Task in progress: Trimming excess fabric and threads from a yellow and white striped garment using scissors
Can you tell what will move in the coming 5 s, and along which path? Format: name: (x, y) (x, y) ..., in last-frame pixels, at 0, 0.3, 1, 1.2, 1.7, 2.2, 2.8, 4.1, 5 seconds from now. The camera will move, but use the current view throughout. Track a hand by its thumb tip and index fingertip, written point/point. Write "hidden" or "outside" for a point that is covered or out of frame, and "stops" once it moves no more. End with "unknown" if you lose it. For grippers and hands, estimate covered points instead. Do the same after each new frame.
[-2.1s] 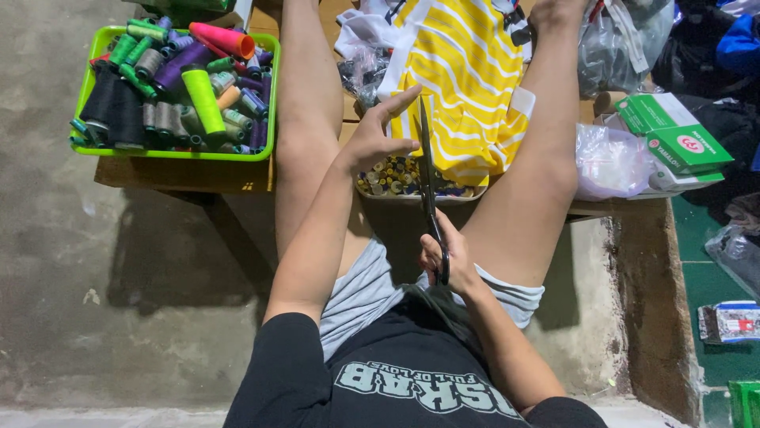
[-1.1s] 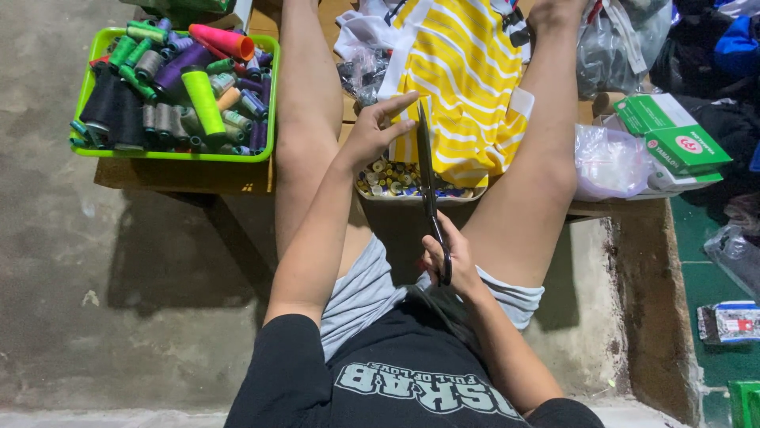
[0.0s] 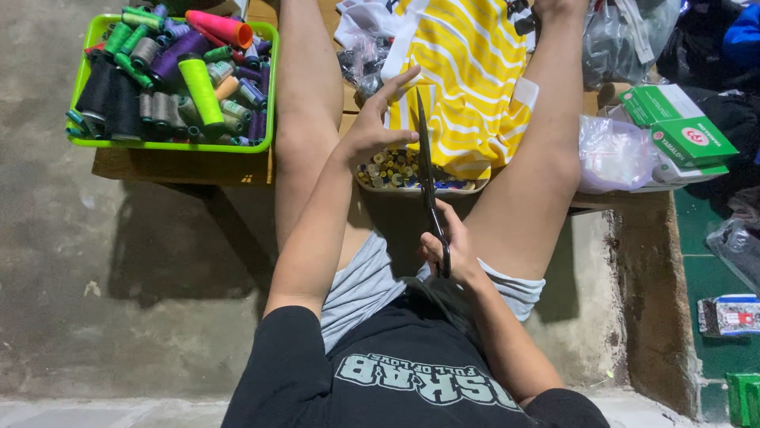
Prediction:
left hand: (420, 136)/(419, 69) (423, 136)/(416, 65) (425, 140)/(418, 69) (425, 141)/(418, 70) (424, 141)/(418, 70) (420, 122)/(423, 72) (415, 127)/(422, 85) (422, 134)/(425, 76) (422, 144)/(419, 67)

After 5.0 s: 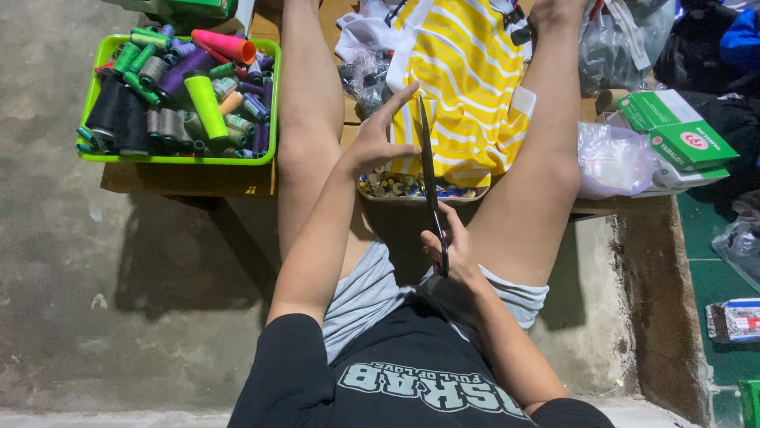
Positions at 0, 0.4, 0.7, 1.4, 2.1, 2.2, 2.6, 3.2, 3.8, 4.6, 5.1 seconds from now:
left hand: (422, 154)/(417, 80) (422, 153)/(418, 80) (417, 121)/(421, 91) (418, 126)/(422, 93) (416, 138)/(415, 82) (419, 138)/(416, 81) (421, 137)/(412, 78) (417, 120)/(408, 77) (418, 131)/(410, 77) (422, 136)/(412, 77) (415, 119)/(415, 83)

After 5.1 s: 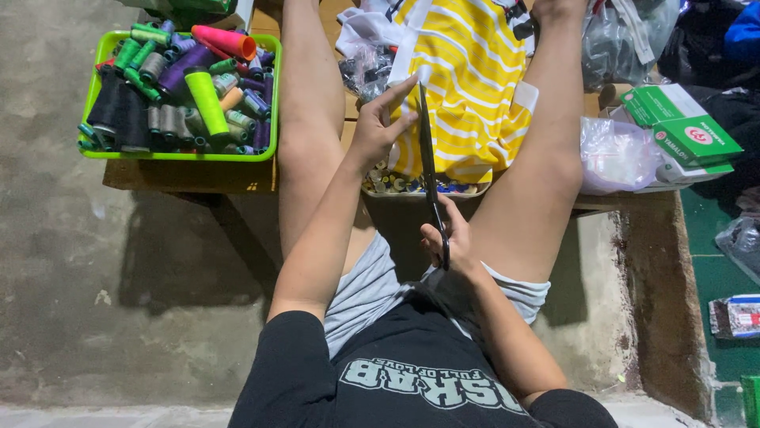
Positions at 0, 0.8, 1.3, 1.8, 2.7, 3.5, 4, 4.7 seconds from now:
left hand: (417, 114)/(416, 78) (419, 130)/(418, 78) stops

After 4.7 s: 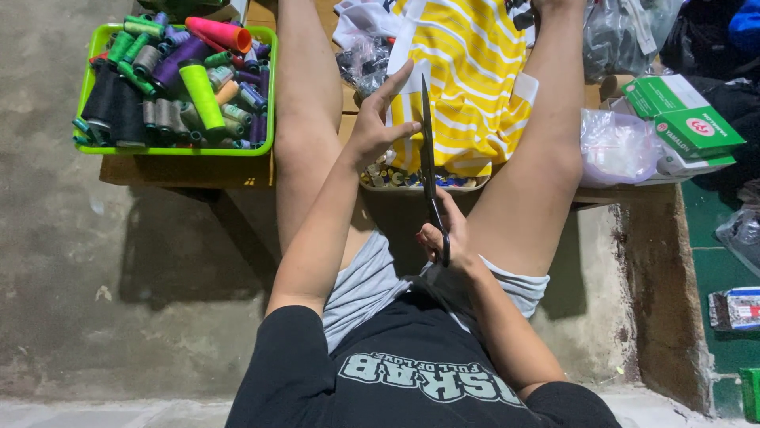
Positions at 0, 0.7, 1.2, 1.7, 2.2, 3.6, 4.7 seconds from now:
large black-handled scissors: (430, 171) (430, 170) (431, 168) (428, 170) (432, 168) (434, 161) (433, 150)
right hand: (424, 227)/(426, 187) (422, 219)/(426, 187) (423, 217)/(427, 188) (422, 225)/(427, 189) (422, 224)/(432, 185) (426, 216)/(435, 179) (422, 192)/(430, 165)

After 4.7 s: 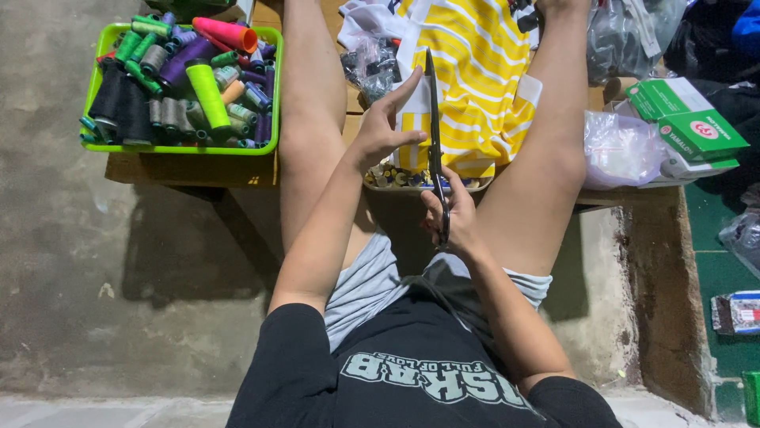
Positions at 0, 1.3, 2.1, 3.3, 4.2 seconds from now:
large black-handled scissors: (436, 150) (456, 139) (447, 121) (451, 130) (451, 130)
yellow and white striped garment: (470, 77) (478, 59) stops
small yellow striped fabric piece: hidden (415, 127) (415, 127) (478, 101) (478, 147)
small white fabric scrap: hidden (415, 97) (495, 167) hidden hidden
left hand: (429, 136)/(420, 71) (411, 102)/(425, 78) (499, 185)/(531, 187) (427, 152)/(437, 148) (480, 143)/(489, 130)
right hand: (425, 192)/(433, 165) (447, 184)/(454, 159) (448, 160)/(447, 127) (488, 85)/(501, 59) (463, 172)/(449, 131)

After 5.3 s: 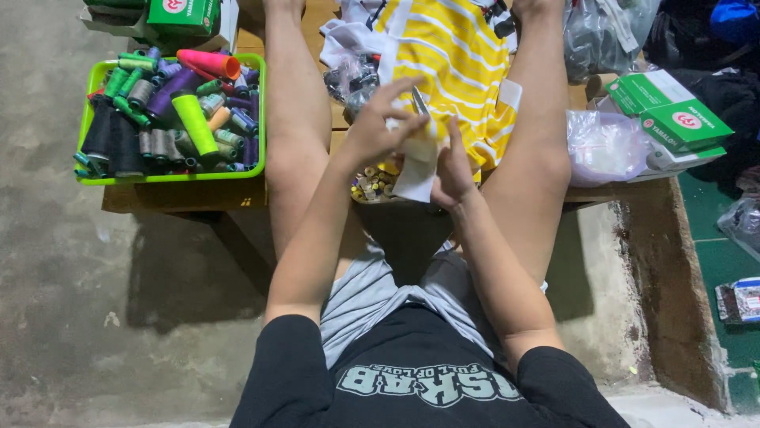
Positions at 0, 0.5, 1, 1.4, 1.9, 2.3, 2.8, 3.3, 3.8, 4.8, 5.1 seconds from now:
large black-handled scissors: (424, 109) (424, 109) (424, 109) (424, 109) (424, 109) (424, 109) (424, 109) (424, 109) (424, 109) (444, 151) (443, 141)
yellow and white striped garment: (454, 74) (454, 74) (454, 74) (454, 74) (454, 74) (454, 74) (454, 74) (454, 74) (454, 74) (454, 74) (454, 54)
small yellow striped fabric piece: (418, 157) (474, 123) (410, 151) (392, 144) (390, 146) (388, 147) (383, 161) outside (326, 3) stops
left hand: (428, 117)/(418, 130) (426, 125)/(423, 130) (415, 125)/(416, 125) (377, 113)/(375, 102) (390, 124)/(389, 111) (378, 116)/(375, 106) (360, 108)/(358, 101) (393, 143)/(384, 123) (408, 172)/(391, 108) (418, 138)/(417, 131) (422, 145)/(420, 140)
right hand: (449, 118)/(404, 127) (461, 127)/(476, 112) (404, 159)/(407, 147) (396, 167)/(407, 155) (396, 172)/(406, 146) (411, 159)/(412, 149) (405, 161)/(398, 155) (409, 28)/(410, 7) (393, 111)/(376, 86) (441, 175)/(455, 156) (433, 172)/(454, 149)

